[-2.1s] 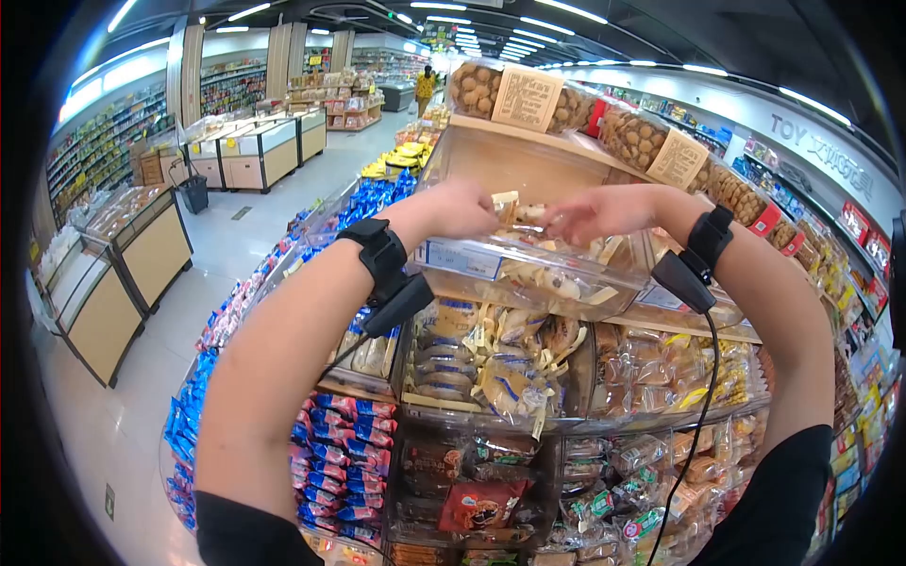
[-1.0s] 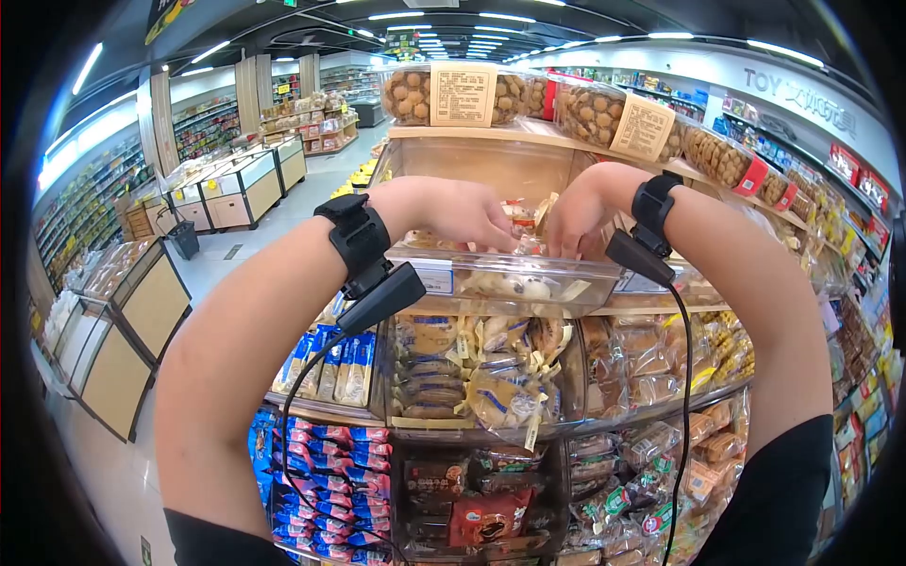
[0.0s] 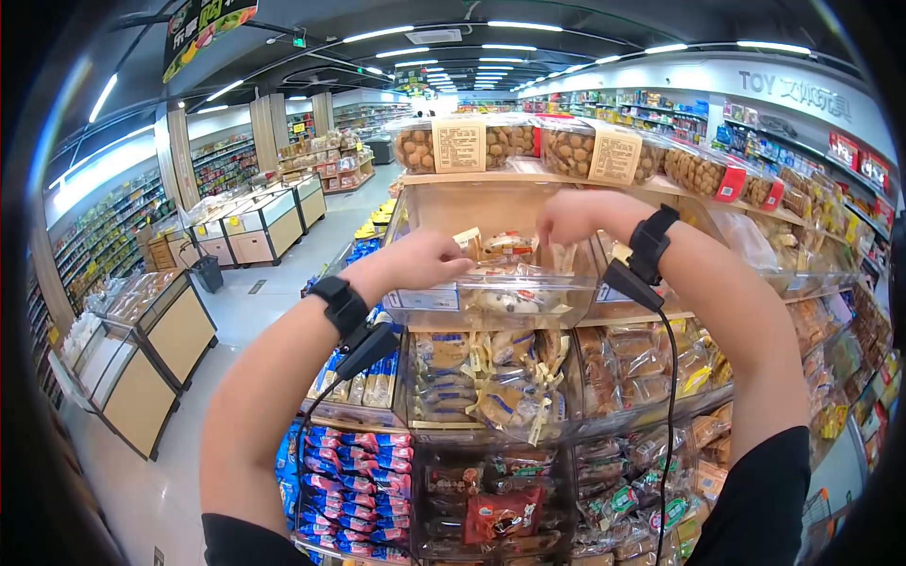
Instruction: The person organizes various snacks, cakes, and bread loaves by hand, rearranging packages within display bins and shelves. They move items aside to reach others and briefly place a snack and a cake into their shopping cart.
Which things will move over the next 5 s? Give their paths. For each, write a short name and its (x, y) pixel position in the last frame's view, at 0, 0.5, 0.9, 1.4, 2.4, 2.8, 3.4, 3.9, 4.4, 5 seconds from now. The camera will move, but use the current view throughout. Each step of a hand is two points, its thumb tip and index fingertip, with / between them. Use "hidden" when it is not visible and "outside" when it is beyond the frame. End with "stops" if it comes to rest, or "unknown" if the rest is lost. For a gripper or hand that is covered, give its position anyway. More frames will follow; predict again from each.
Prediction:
red snack packet: (503, 515) (503, 515) (507, 511) (511, 501) (459, 254) stops
left hand: (464, 273)/(456, 276) (463, 313)/(473, 290) (494, 521)/(473, 504) (485, 506)/(486, 494) (447, 305)/(429, 272) outside outside (749, 565)/(750, 557) (748, 373)/(743, 358) (725, 374)/(729, 362)
right hand: (562, 241)/(552, 247) (590, 351)/(588, 335) (518, 514)/(535, 473) (553, 517)/(547, 478) (504, 299)/(508, 278) outside unknown

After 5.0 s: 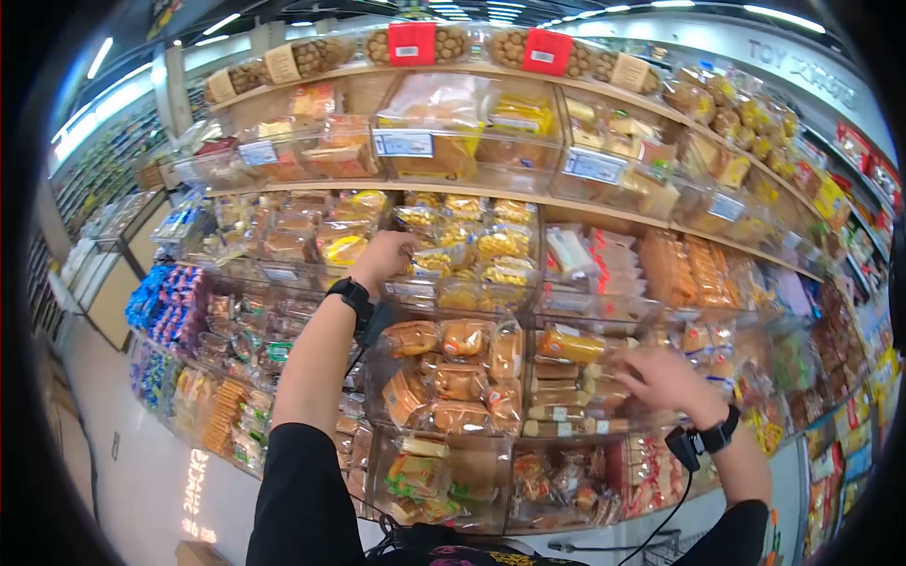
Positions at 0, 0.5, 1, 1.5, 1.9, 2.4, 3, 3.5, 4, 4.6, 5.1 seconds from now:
yellow waffle packet: (442, 260) (442, 260) (445, 238) (431, 243) (443, 254) (451, 235) (454, 252) (457, 255) (440, 255) (418, 254) (426, 250)
left hand: (405, 260)/(417, 247) (397, 245)/(402, 242) (413, 240)/(422, 233) (407, 207)/(412, 197) (411, 256)/(420, 237) (427, 225)/(424, 198) (444, 253)/(441, 236) (449, 246)/(451, 231) (465, 243)/(466, 232) (400, 257)/(410, 227) (409, 255)/(415, 238)
right hand: (620, 381)/(620, 364) (471, 255)/(469, 247) (464, 233)/(458, 219) (452, 227)/(461, 214) (440, 244)/(447, 235) (469, 213)/(466, 206) (467, 248)/(460, 232) (476, 233)/(476, 226) (531, 218)/(528, 209) (435, 240)/(438, 236) (436, 259)/(433, 237)

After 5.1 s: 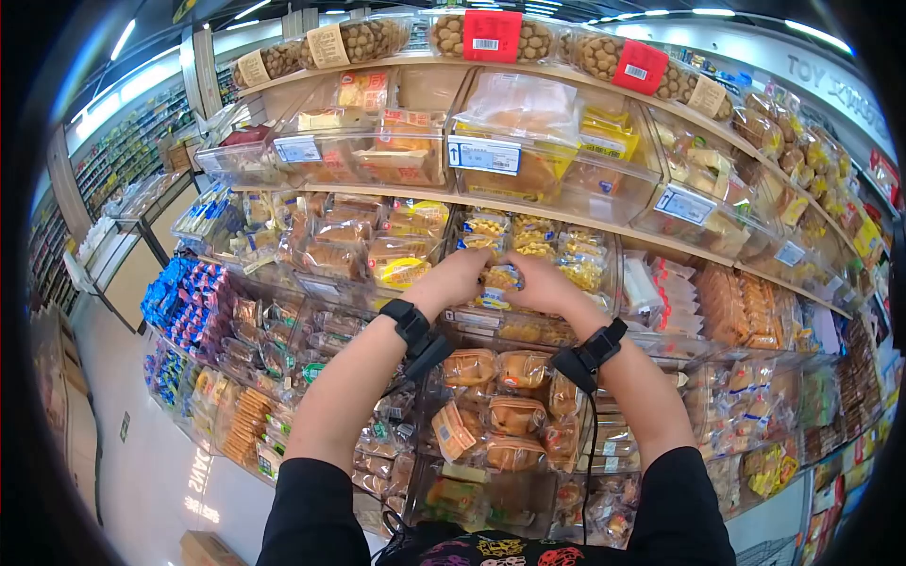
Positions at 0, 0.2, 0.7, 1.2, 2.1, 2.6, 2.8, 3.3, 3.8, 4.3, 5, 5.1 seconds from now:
yellow waffle packet: (498, 280) (498, 286) (525, 292) hidden hidden hidden hidden hidden hidden hidden hidden hidden
yellow waffle packet: (580, 273) (580, 273) (580, 273) (579, 277) (550, 259) (528, 272) (535, 270) (525, 264) (526, 274) (529, 287) (546, 292) (550, 291)
left hand: (478, 284)/(485, 264) (478, 288)/(488, 272) (471, 289)/(476, 276) (567, 308)/(569, 296) (516, 230)/(524, 240) (514, 288)/(517, 252) (525, 283)/(538, 249) (517, 280)/(517, 245) (519, 281)/(515, 265) (523, 286)/(516, 270) (530, 300)/(553, 277) (528, 303)/(554, 283)
right hand: (509, 291)/(506, 265) (506, 296)/(507, 269) (526, 296)/(524, 270) (590, 294)/(589, 276) (585, 280)/(581, 272) (546, 292)/(546, 260) (537, 284)/(538, 243) (547, 283)/(558, 260) (537, 301)/(551, 292) (545, 302)/(561, 291) (565, 311)/(568, 290) (569, 308)/(572, 289)

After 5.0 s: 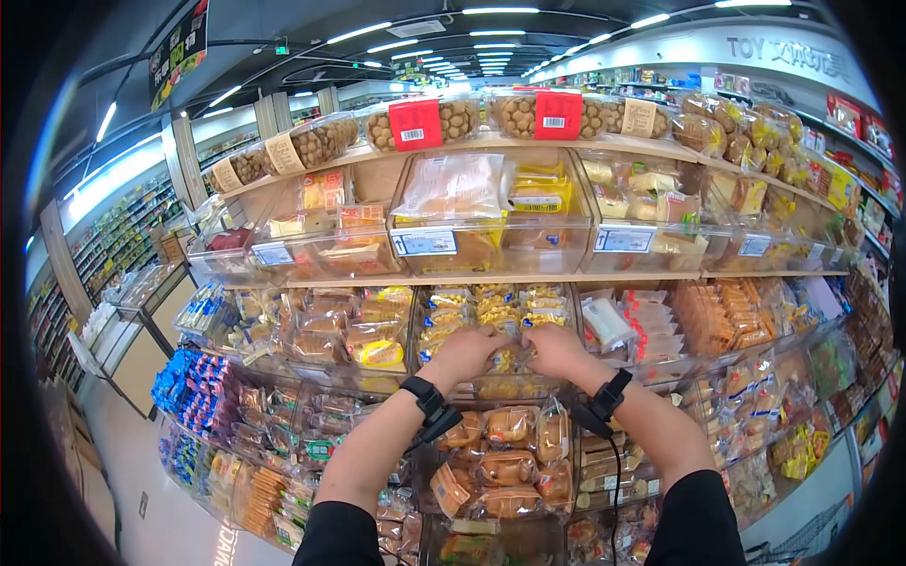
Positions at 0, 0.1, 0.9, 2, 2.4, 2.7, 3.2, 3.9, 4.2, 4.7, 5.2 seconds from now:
round cake in clear wrapper: (452, 188) (452, 188) (458, 183) (541, 159) (527, 172) (522, 194) (519, 202) (541, 211) (541, 211) (541, 211) hidden
round cake in clear wrapper: hidden hidden hidden (445, 176) (445, 176) (467, 176) (463, 180) (475, 175) (516, 150) (541, 176) (535, 228)
left hand: (494, 361)/(511, 336) (493, 363)/(514, 341) (423, 219)/(417, 193) (499, 171)/(488, 168) (495, 209)/(482, 182) (489, 207)/(454, 173) (470, 193)/(425, 173) (449, 161)/(438, 161) (475, 155)/(466, 153) (502, 203)/(487, 160) (517, 217)/(507, 209)
right hand: (529, 365)/(529, 345) (531, 361)/(532, 344) (495, 201)/(496, 175) (560, 180)/(571, 141) (550, 193)/(564, 145) (549, 204)/(527, 158) (550, 201)/(530, 181) (532, 178)/(541, 145) (522, 168)/(551, 136) (559, 189)/(582, 122) (547, 221)/(558, 210)

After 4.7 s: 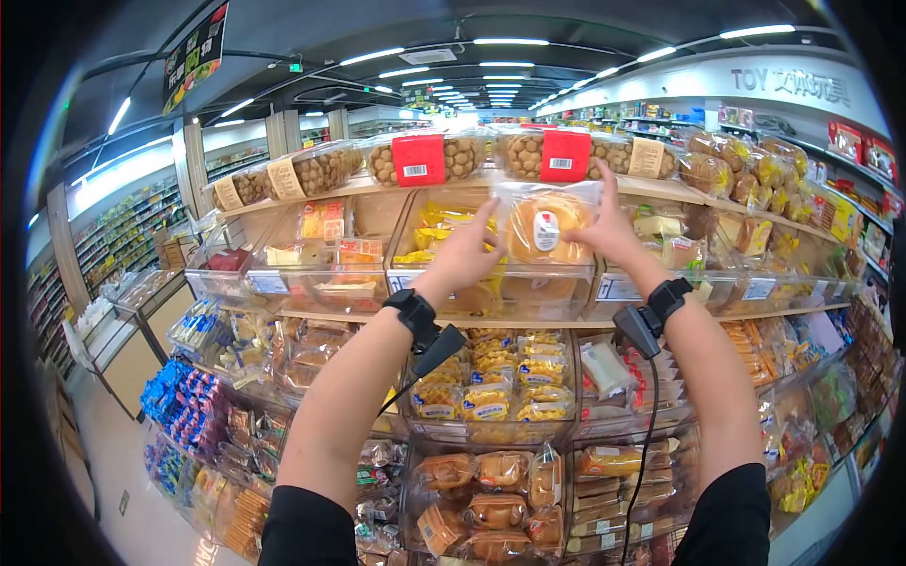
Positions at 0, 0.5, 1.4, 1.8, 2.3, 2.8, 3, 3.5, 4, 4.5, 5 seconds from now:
round cake in clear wrapper: (545, 224) (536, 276) (543, 292) (543, 292) (543, 292) (543, 292) (543, 292) (543, 292) (543, 292) hidden hidden
yellow cake in orange-printed wrapper: (606, 463) (606, 463) (606, 463) (606, 463) (606, 463) (606, 463) (619, 461) (627, 463) (650, 523) outside hidden
left hand: (504, 249)/(491, 202) (519, 264)/(509, 254) outside outside outside (614, 487)/(617, 458) (609, 472)/(619, 447) (629, 482)/(630, 463) (667, 541)/(659, 527) outside unknown
right hand: (563, 236)/(590, 165) (549, 268)/(562, 257) unknown

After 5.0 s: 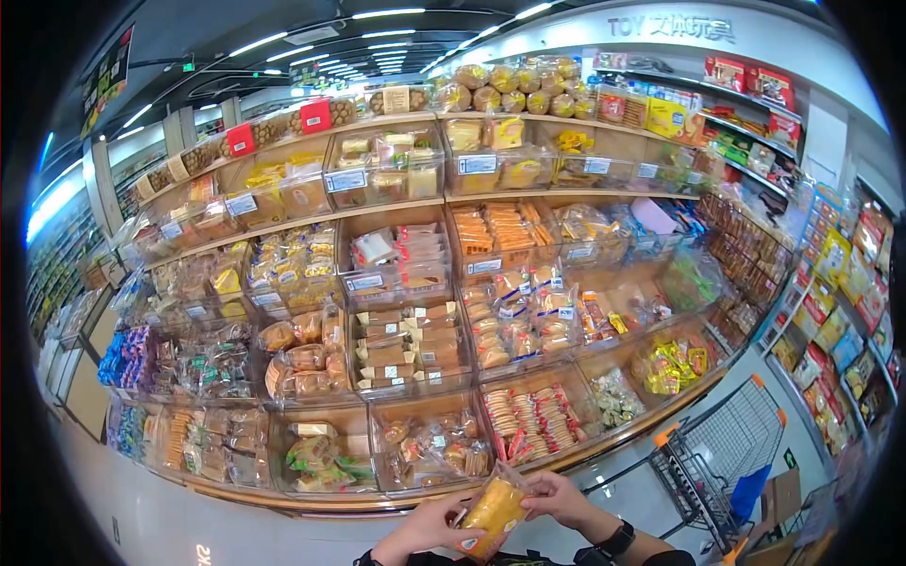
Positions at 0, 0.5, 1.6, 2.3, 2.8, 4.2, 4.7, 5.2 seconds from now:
yellow cake in orange-printed wrapper: (494, 514) (428, 533) (626, 545) outside outside (416, 329) (428, 353) (412, 307)
left hand: (479, 533)/(476, 493) (387, 543)/(386, 514) outside/(592, 558) outside unknown
right hand: (524, 503)/(520, 486) (466, 554)/(473, 538) (648, 549)/(637, 533) outside outside (426, 344)/(417, 313) (426, 363)/(425, 335) (415, 314)/(417, 286)

